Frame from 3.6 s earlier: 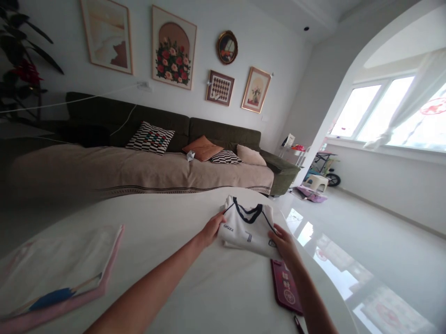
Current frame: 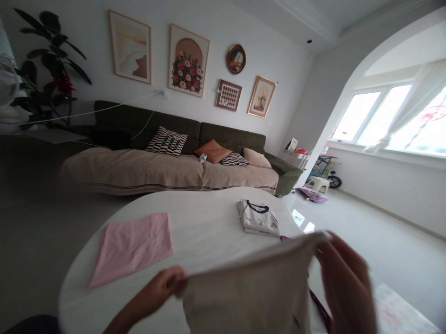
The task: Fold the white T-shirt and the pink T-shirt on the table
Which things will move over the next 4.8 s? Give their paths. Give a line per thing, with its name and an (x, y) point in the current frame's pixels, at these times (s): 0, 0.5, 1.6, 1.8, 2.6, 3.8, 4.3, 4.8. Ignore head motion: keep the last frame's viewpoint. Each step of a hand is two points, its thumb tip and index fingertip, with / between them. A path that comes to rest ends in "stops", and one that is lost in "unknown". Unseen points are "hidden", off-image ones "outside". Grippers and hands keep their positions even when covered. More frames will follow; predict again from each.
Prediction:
white T-shirt with cartoon print: (247, 297) (218, 208) (207, 262) (206, 257) (207, 258) hidden hidden (205, 264)
left hand: (188, 274)/(184, 287) (175, 221)/(182, 215) (203, 261)/(203, 247) stops
right hand: (309, 231)/(300, 225) (272, 239)/(267, 229) (219, 254)/(218, 244) (218, 247)/(217, 239) (209, 252)/(215, 239) unknown

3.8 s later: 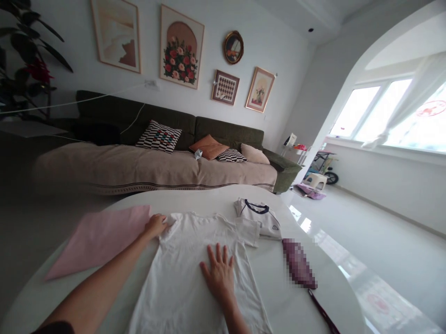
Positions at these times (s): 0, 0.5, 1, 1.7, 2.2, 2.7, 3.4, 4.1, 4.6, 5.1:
white T-shirt with cartoon print: hidden hidden (198, 273) (199, 258) (201, 256) (201, 258) (199, 259) (200, 260) (200, 263) (199, 265)

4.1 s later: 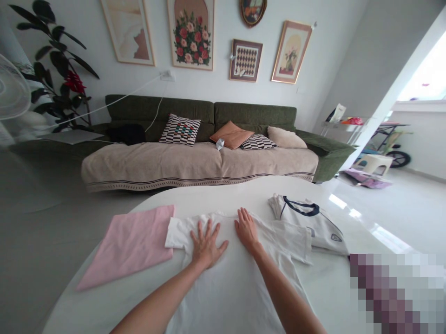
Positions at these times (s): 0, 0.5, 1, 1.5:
white T-shirt with cartoon print: (234, 275) (235, 276) (234, 282) (239, 298)
right hand: (237, 220)/(237, 212) (244, 221)/(246, 211) (259, 248)/(263, 233) (307, 313)/(314, 288)

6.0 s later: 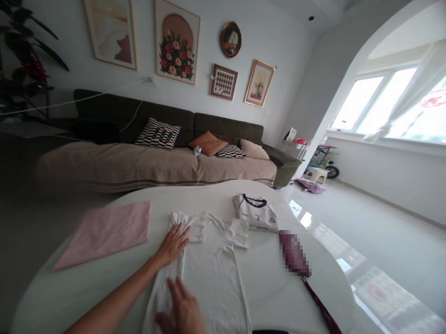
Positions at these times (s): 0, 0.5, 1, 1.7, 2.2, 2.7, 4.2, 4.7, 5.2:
white T-shirt with cartoon print: (206, 274) (206, 273) (203, 275) (190, 271) (188, 281) (187, 284) (191, 266) (190, 270) (189, 276)
left hand: (187, 242)/(189, 229) (185, 246)/(187, 232) (185, 245)/(187, 232) (181, 248)/(184, 232) (185, 246)/(184, 234) (185, 230)/(184, 232) (212, 239)/(210, 224) unknown
right hand: (181, 295)/(186, 266) (243, 235)/(246, 237) (236, 220)/(239, 219) (183, 231)/(179, 225) (226, 304)/(228, 298) (206, 297)/(196, 292) unknown

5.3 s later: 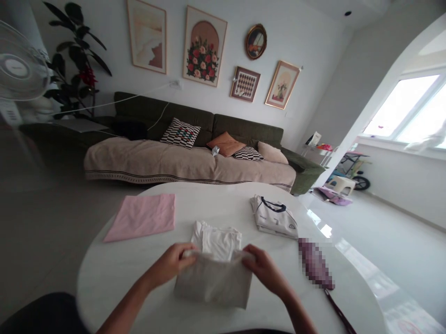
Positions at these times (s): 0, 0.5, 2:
white T-shirt with cartoon print: (215, 266) (214, 252) (218, 252)
left hand: (193, 260)/(197, 253) (199, 226)/(201, 223) (201, 246)/(208, 240)
right hand: (246, 264)/(242, 261) (239, 232)/(236, 231) (194, 279)/(193, 266)

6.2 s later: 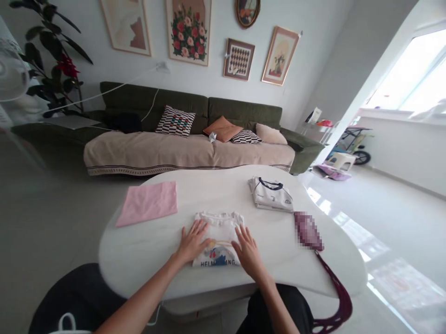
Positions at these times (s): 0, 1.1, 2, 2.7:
white T-shirt with cartoon print: (218, 240) (249, 250) (276, 190) (270, 192)
pink T-shirt: (149, 202) (149, 202) (149, 202) (212, 250)
left hand: (210, 240)/(209, 225) (224, 263)/(220, 254) (231, 198)/(231, 192) (223, 265)/(225, 254)
right hand: (235, 239)/(237, 228) (263, 258)/(258, 256) (267, 206)/(269, 197) (249, 254)/(247, 248)

